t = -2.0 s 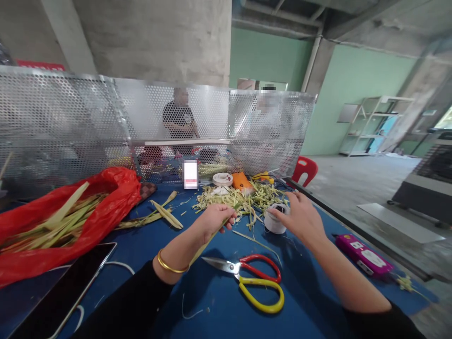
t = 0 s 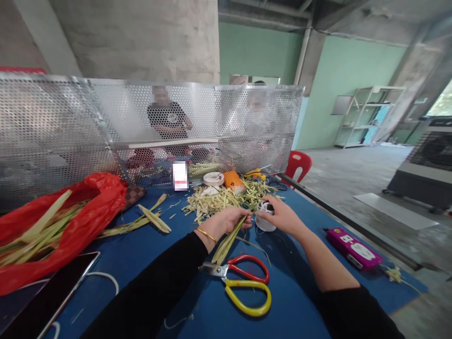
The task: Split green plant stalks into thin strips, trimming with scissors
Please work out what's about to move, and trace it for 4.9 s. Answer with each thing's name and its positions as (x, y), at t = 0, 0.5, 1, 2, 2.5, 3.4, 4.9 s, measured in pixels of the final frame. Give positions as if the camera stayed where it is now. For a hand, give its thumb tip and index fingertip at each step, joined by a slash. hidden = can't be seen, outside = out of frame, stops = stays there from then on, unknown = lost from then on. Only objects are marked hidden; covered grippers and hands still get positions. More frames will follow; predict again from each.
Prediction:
bundle of green leaf strips: (227, 241) (218, 237) (201, 236) (171, 254) (170, 253) (158, 247) (164, 274)
scissors with red and yellow handles: (228, 274) (228, 274) (228, 274) (241, 289) (263, 256) (255, 260) (246, 278)
left hand: (251, 211)/(254, 214) (237, 197)/(238, 199) (222, 194)/(225, 195) (205, 213)/(201, 216) (204, 209)/(200, 213) (197, 208)/(194, 213) (201, 217)/(200, 225)
right hand: (260, 212)/(261, 200) (261, 214)/(261, 198) (261, 213)/(265, 203) (267, 306)/(240, 269) (267, 247)/(261, 261) (258, 274)/(253, 255) (211, 219)/(213, 228)

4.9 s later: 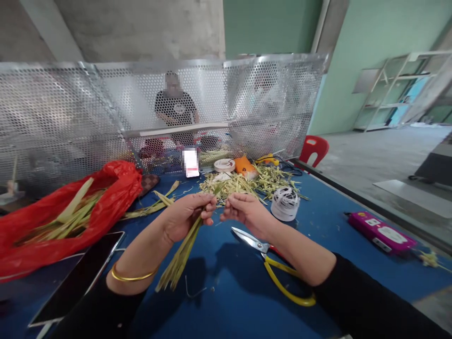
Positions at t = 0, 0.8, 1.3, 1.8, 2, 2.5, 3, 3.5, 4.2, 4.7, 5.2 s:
bundle of green leaf strips: (184, 249) (187, 243) (199, 248) (228, 213) (235, 221) (191, 248) (187, 253) (209, 231) (234, 207) (187, 251) (189, 249)
left hand: (216, 198)/(216, 205) (213, 196)/(216, 200) (222, 202)/(225, 206) (230, 215)/(228, 224) (232, 226)/(228, 236) (224, 204)/(222, 210) (220, 203)/(221, 205) (218, 203)/(219, 203) (228, 213)/(230, 208) (218, 201)/(221, 200) (219, 202)/(223, 202)
right hand: (226, 199)/(228, 208) (235, 199)/(235, 205) (232, 202)/(233, 207) (231, 205)/(232, 210) (231, 208)/(233, 212) (227, 210)/(234, 216) (224, 209)/(225, 218) (224, 214)/(224, 223) (227, 208)/(233, 214) (223, 215)/(224, 224) (221, 221)/(224, 230)

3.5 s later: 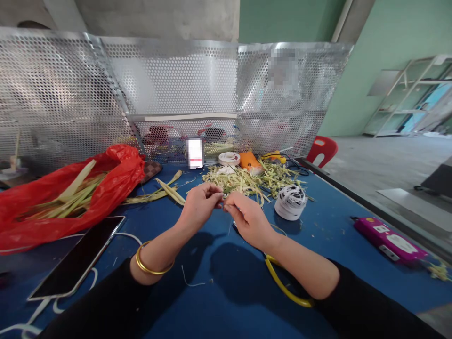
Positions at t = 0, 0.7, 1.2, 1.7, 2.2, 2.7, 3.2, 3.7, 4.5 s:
bundle of green leaf strips: (212, 223) (238, 201) (188, 241) (190, 239) (192, 237) (205, 237) stops
left hand: (222, 195)/(223, 195) (233, 206)/(234, 202) (223, 194)/(225, 192) (223, 194)/(227, 194) (228, 192)/(227, 195) (235, 197)/(234, 199) (234, 196)/(235, 198) (234, 194)/(233, 200) (233, 193)/(231, 197)
right hand: (229, 206)/(228, 216) (231, 201)/(236, 208) (227, 208)/(228, 217) (225, 214)/(227, 223) (231, 202)/(230, 212) (238, 191)/(240, 197) stops

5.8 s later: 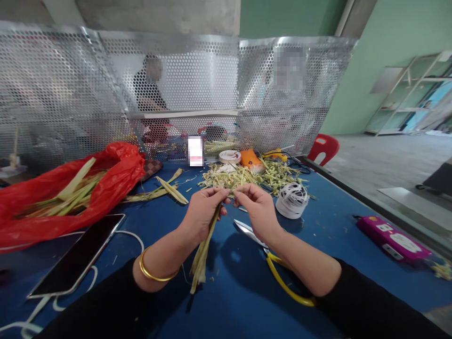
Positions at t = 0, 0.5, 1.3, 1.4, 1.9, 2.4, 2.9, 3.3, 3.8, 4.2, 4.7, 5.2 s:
bundle of green leaf strips: (205, 245) (206, 245) (206, 245) (204, 246) (205, 243) (202, 244) (197, 241) (195, 244) (197, 235) (198, 229) (176, 220) (190, 231)
left hand: (232, 190)/(228, 196) (234, 194)/(234, 202) (232, 191)/(231, 199) (232, 192)/(230, 200) (237, 196)/(233, 198) (231, 191)/(228, 195) (227, 188)/(223, 190) (227, 190)/(223, 191) (229, 191)/(228, 190) (229, 194)/(228, 188) (225, 201)/(230, 203) (232, 194)/(229, 192)
right hand: (235, 192)/(236, 194) (236, 191)/(242, 198) (236, 192)/(239, 196) (235, 193)/(238, 196) (239, 190)/(242, 194) (235, 193)/(237, 198) (231, 200)/(231, 208) (230, 206)/(229, 216) (235, 197)/(231, 206) (235, 197)/(231, 207) (234, 199)/(232, 209) (244, 182)/(249, 187)

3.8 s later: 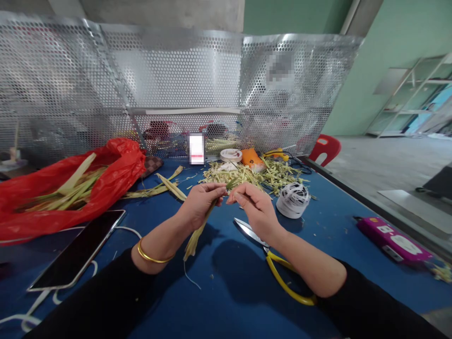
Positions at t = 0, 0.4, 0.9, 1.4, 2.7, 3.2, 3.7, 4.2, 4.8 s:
bundle of green leaf strips: (197, 233) (198, 226) (176, 217) (191, 228) hidden (203, 221) (200, 247) (199, 264) (199, 267)
left hand: (230, 189)/(229, 188) (230, 192)/(229, 186) (226, 199)/(231, 202) (233, 192)/(230, 190) (228, 198)/(235, 194) (233, 210)/(232, 203) (222, 197)/(221, 195) (228, 210)/(223, 213) (219, 220)/(221, 222)
right hand: (236, 195)/(232, 204) (236, 195)/(231, 205) (235, 197)/(233, 207) (246, 180)/(250, 185) (233, 203)/(233, 214) (237, 195)/(240, 202) (231, 204)/(230, 214) (222, 213)/(223, 222) (225, 210)/(227, 218)

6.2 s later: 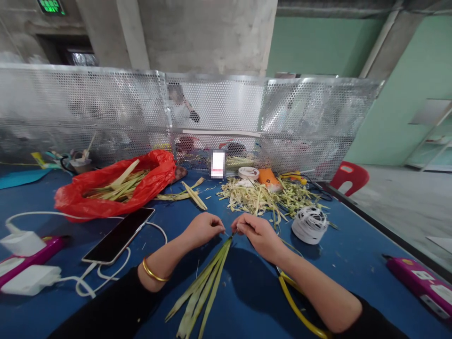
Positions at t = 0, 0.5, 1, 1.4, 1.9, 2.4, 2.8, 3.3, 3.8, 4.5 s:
bundle of green leaf strips: (209, 277) (209, 277) (208, 273) (204, 274) (203, 271) (203, 269) (201, 272) (204, 268) (200, 281) (206, 281)
left hand: (224, 230)/(225, 234) (236, 246)/(240, 233) (231, 235)/(228, 236) (224, 247)/(230, 246) (232, 240)/(228, 243) (227, 237)/(230, 237) (233, 244)/(229, 246) (232, 222)/(228, 226) (231, 229)/(228, 232) (240, 242)/(236, 246)

